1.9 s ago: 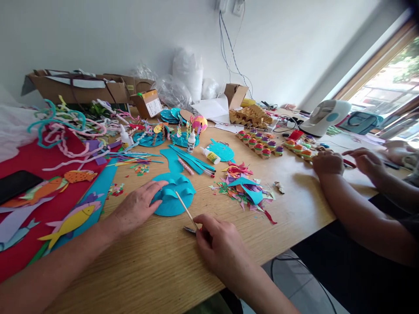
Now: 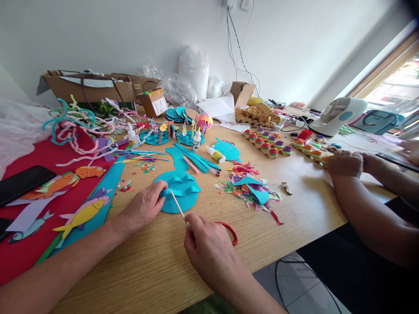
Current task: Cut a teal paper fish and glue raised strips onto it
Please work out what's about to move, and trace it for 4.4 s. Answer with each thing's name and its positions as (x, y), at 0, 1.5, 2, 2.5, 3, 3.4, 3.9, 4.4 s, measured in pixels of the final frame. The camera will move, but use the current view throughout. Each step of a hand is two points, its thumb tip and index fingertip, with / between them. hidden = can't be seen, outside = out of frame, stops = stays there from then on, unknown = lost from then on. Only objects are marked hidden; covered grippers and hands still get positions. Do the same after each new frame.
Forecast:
thin wooden stick: (180, 208) (184, 211) (185, 211) (183, 212) (184, 212) (183, 212) (184, 212) (185, 218)
left hand: (163, 196)/(167, 194) (165, 197)/(169, 196) (167, 198)/(172, 198) (167, 197)/(173, 199) (165, 198)/(170, 202) (165, 198)/(171, 203) (164, 200)/(171, 202) (164, 200)/(173, 198)
right hand: (192, 231)/(187, 234) (194, 231)/(188, 231) (194, 228)/(187, 227) (193, 229)/(187, 227) (194, 230)/(188, 229) (194, 230)/(188, 230) (194, 230)/(188, 230) (198, 239)/(191, 239)

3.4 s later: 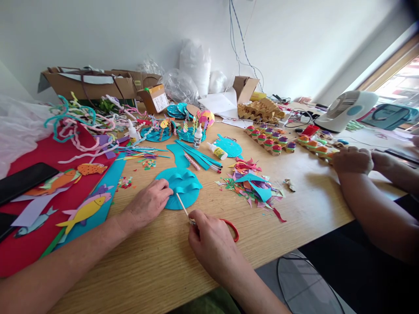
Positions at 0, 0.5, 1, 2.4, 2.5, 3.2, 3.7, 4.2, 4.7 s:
thin wooden stick: (185, 208) (185, 209) (187, 214) (175, 217) (175, 217) (174, 214) (171, 214) (169, 216) (179, 209)
left hand: (166, 195)/(172, 200) (166, 197)/(173, 199) (165, 197)/(174, 195) (153, 200)/(160, 202) (153, 201)/(160, 202) (146, 204)/(160, 200) (145, 204)/(159, 201) (145, 203)/(157, 201) (148, 204)/(160, 202)
right hand: (195, 227)/(189, 226) (196, 227)/(189, 226) (199, 235)/(192, 235) (190, 237)/(182, 237) (189, 237)/(182, 237) (188, 236)/(180, 235) (186, 234)/(178, 234) (183, 235)/(176, 236) (189, 228)/(181, 223)

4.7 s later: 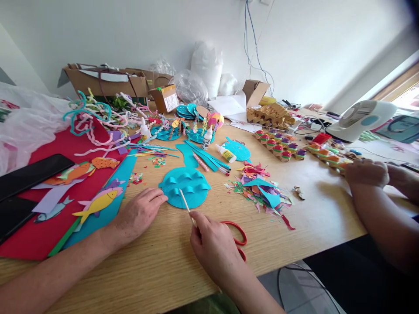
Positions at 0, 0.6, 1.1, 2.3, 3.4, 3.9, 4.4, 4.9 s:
thin wooden stick: (188, 208) (181, 215) (184, 212) (180, 212) (179, 213) (185, 215) (179, 212) (195, 214)
right hand: (198, 227)/(189, 222) (194, 237)/(181, 230) (195, 232)/(184, 224) (190, 230)/(180, 222) (190, 231)/(179, 222) (199, 239)/(187, 231) (189, 230)/(179, 224) (211, 239)/(199, 229)

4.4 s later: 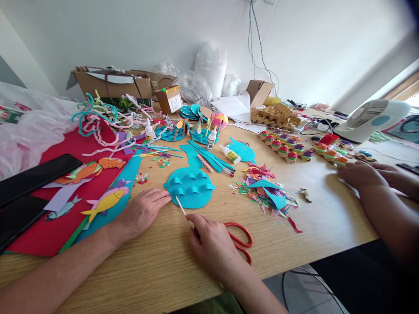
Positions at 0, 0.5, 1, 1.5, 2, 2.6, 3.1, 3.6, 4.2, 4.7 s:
thin wooden stick: (184, 213) (200, 215) (230, 201) (220, 201) (217, 202) (217, 203) (220, 205) (222, 203) (220, 204) (207, 203)
left hand: (157, 202)/(172, 199) (157, 202)/(171, 198) (178, 219)/(199, 214) (189, 212)/(206, 206) (189, 209)/(204, 205) (190, 209)/(205, 205) (190, 209)/(204, 206) (190, 209)/(203, 206) (188, 212)/(203, 208) (174, 215)/(191, 211)
right hand: (194, 231)/(184, 224) (216, 240)/(204, 230) (243, 220)/(231, 206) (229, 222)/(219, 208) (225, 222)/(215, 208) (225, 221)/(213, 212) (226, 222)/(215, 210) (228, 223)/(216, 210) (228, 225)/(216, 210) (219, 227)/(206, 214)

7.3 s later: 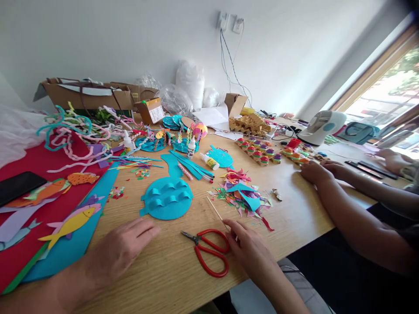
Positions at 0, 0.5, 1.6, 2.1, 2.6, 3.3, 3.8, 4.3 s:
thin wooden stick: (219, 216) (217, 213) (224, 225) stops
teal paper offcut with curved edge: (173, 166) (173, 166) (172, 162) (173, 143) (173, 141) (173, 129) (188, 121) (159, 180)
left hand: (139, 237)/(163, 233) (144, 237)/(172, 231) (156, 243)/(168, 237) unknown
right hand: (229, 231)/(221, 223) (225, 227)/(219, 225) (180, 172)/(182, 175) (185, 145)/(184, 146) (183, 144)/(186, 145) (184, 130)/(184, 132) (212, 134)/(212, 134) (200, 195)/(188, 198)

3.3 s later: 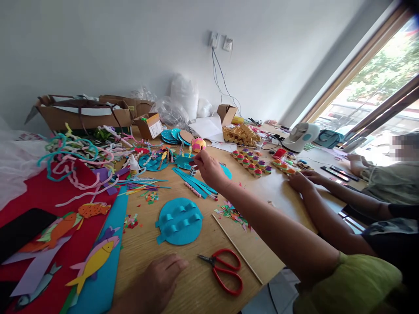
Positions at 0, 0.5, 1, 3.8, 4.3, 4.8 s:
teal paper offcut with curved edge: (186, 161) (211, 169) (191, 224) (184, 182) stops
left hand: (170, 275)/(190, 267) (173, 278)/(193, 271) (175, 207)/(190, 210) unknown
right hand: (195, 160)/(195, 162) (229, 175)/(229, 175) (224, 232)/(218, 240) (201, 184)/(203, 180) stops

